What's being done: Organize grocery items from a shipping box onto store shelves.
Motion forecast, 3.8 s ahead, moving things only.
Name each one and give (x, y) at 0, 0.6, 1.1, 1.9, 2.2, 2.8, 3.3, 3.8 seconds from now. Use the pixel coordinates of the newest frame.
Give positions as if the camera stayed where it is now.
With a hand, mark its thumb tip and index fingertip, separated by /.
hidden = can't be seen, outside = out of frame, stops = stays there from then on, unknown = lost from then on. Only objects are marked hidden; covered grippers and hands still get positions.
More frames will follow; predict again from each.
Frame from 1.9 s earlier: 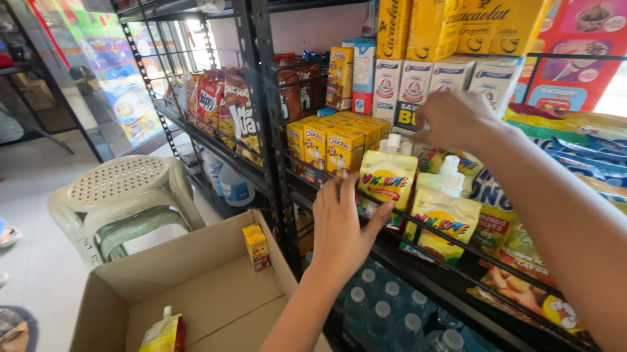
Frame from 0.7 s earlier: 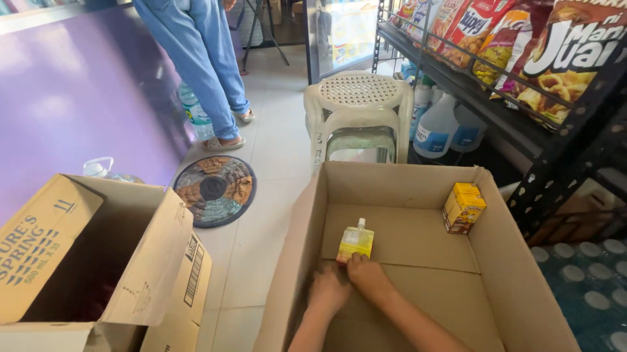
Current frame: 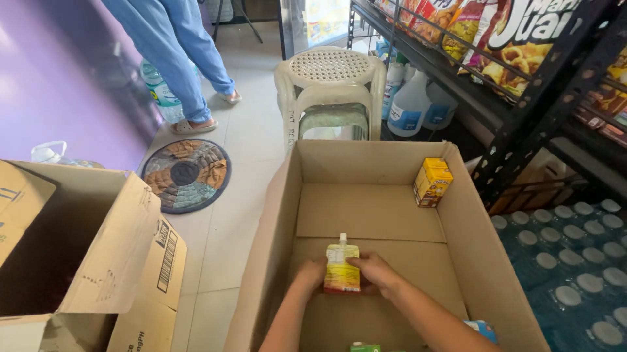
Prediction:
yellow spouted drink pouch: (342, 268) (412, 240) outside outside outside outside outside outside
left hand: (325, 256)/(319, 269) (389, 220)/(384, 232) (577, 265)/(572, 249) (489, 261)/(492, 262) outside outside outside outside
right hand: (350, 259)/(352, 257) (419, 226)/(416, 227) outside outside outside outside outside outside

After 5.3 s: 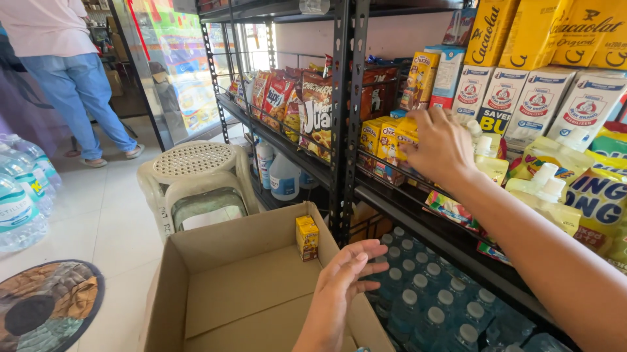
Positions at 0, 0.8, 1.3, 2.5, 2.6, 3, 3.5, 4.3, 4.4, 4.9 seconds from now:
yellow Chuckie milk carton: (411, 152) (375, 271) (377, 280) (269, 321) (266, 333) (268, 348) (270, 351) (272, 345) (274, 343) (275, 333)
yellow Chuckie milk carton: (389, 152) (389, 152) (387, 145) (299, 312) (291, 330) (289, 337) (290, 340) (304, 286) (308, 272) (311, 239)
left hand: (358, 254)/(377, 245) (386, 275)/(381, 251) (389, 282)/(383, 260) (278, 327)/(267, 295) (274, 342)/(266, 311) (275, 346)/(267, 320) (288, 349)/(278, 312) (275, 344)/(274, 314) (276, 349)/(275, 315) (278, 343)/(277, 308)
right hand: (400, 148)/(411, 117) (373, 130)/(381, 145) (383, 146)/(400, 126) (302, 310)/(299, 279) (295, 328)/(291, 299) (296, 338)/(291, 313) (290, 345)/(291, 310) (324, 286)/(312, 272) (325, 272)/(313, 258) (321, 249)/(319, 232)

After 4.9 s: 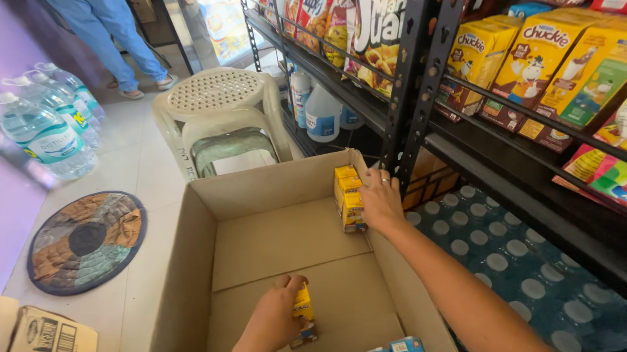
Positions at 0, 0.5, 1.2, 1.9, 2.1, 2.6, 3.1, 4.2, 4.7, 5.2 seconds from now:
yellow Chuckie milk carton: (303, 313) (302, 308) (300, 313) (296, 273) (298, 230) (330, 229) (337, 227) (316, 238) (290, 214) (300, 208)
yellow Chuckie milk carton: (354, 210) (349, 206) (334, 211) (334, 211) (334, 211) (334, 211) (334, 211) (315, 223) (295, 200) (306, 191)
left hand: (306, 327)/(305, 285) (303, 332)/(305, 286) (301, 330)/(293, 255) outside/(269, 316) outside/(271, 321) outside/(268, 326) (266, 348)/(264, 327) (264, 341)/(267, 322) (262, 345)/(267, 322) (263, 351)/(266, 325)
right hand: (363, 214)/(362, 192) (362, 196)/(363, 192) (323, 283)/(309, 254) (310, 274)/(302, 255) (313, 235)/(305, 213) (350, 232)/(338, 211) (362, 221)/(349, 189) (340, 240)/(326, 211) (315, 221)/(304, 183) (316, 211)/(316, 174)

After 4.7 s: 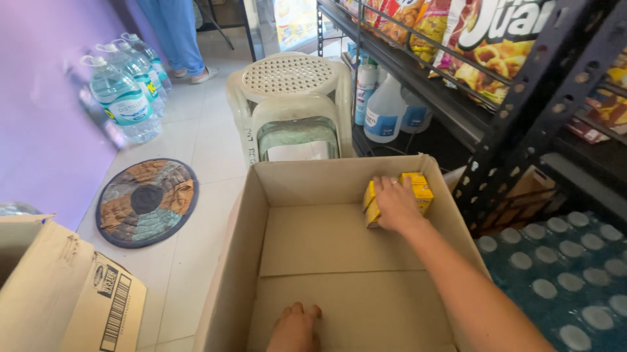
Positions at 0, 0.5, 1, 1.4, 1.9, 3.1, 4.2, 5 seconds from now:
yellow Chuckie milk carton: (374, 209) (384, 205) (391, 198) (391, 198) (391, 198) (391, 198) (409, 207) (420, 204)
yellow Chuckie milk carton: (370, 195) (378, 187) (383, 178) (383, 178) (383, 178) (383, 178) (401, 193) (412, 179)
pair of yellow Chuckie cartons: (417, 192) (417, 192) (410, 200) (411, 206) (396, 246) (355, 201) stops
left hand: (309, 338)/(315, 315) (307, 344)/(313, 318) (324, 330)/(312, 315) (308, 329)/(311, 316) (308, 335)/(311, 316) (308, 336)/(306, 314) (302, 324)/(302, 311) (310, 330)/(307, 310)
right hand: (381, 220)/(376, 177) (383, 210)/(390, 170) (401, 215)/(412, 169) (421, 214)/(420, 184) (397, 252)/(402, 220) (360, 214)/(364, 172) (409, 213)/(407, 175) (396, 201)/(385, 174)

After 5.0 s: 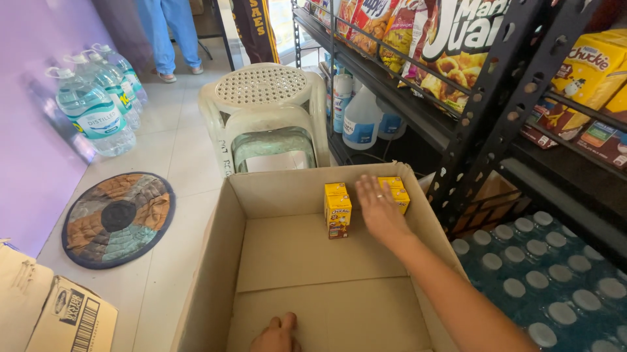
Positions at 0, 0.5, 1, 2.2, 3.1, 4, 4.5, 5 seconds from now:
pair of yellow Chuckie cartons: (337, 209) (330, 211) (330, 210) (352, 215) (363, 208) (369, 209) stops
right hand: (373, 208)/(362, 182) (319, 221)/(331, 184) (327, 213)/(334, 186) (346, 205)/(353, 189) (363, 235)/(350, 212) (351, 239)/(348, 219) (350, 239)/(351, 220) (345, 259)/(347, 236)

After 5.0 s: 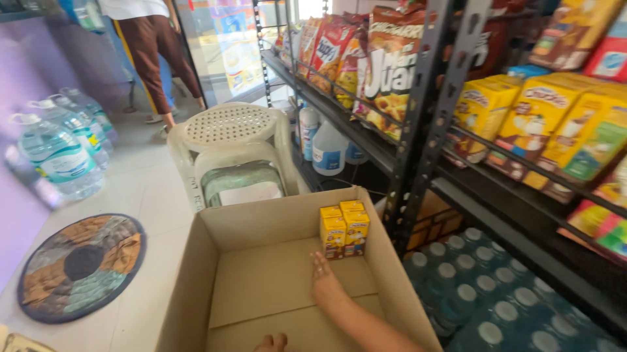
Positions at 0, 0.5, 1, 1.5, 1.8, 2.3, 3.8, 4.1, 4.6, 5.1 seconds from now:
yellow Chuckie milk carton: (578, 145) (578, 145) (578, 145) (589, 139) (608, 116) outside (370, 301) outside outside outside
yellow Chuckie milk carton: (526, 125) (526, 125) (526, 125) (526, 125) hidden hidden (485, 141) (615, 271) outside (354, 302)
right hand: (318, 288)/(318, 266) (424, 257)/(439, 208) (497, 120)/(532, 80) (533, 132)/(556, 90) (543, 114)/(563, 83) (529, 221)/(480, 159) (508, 110)/(550, 70) (589, 171)/(527, 159) (507, 271)/(443, 221) (351, 281)/(352, 259)

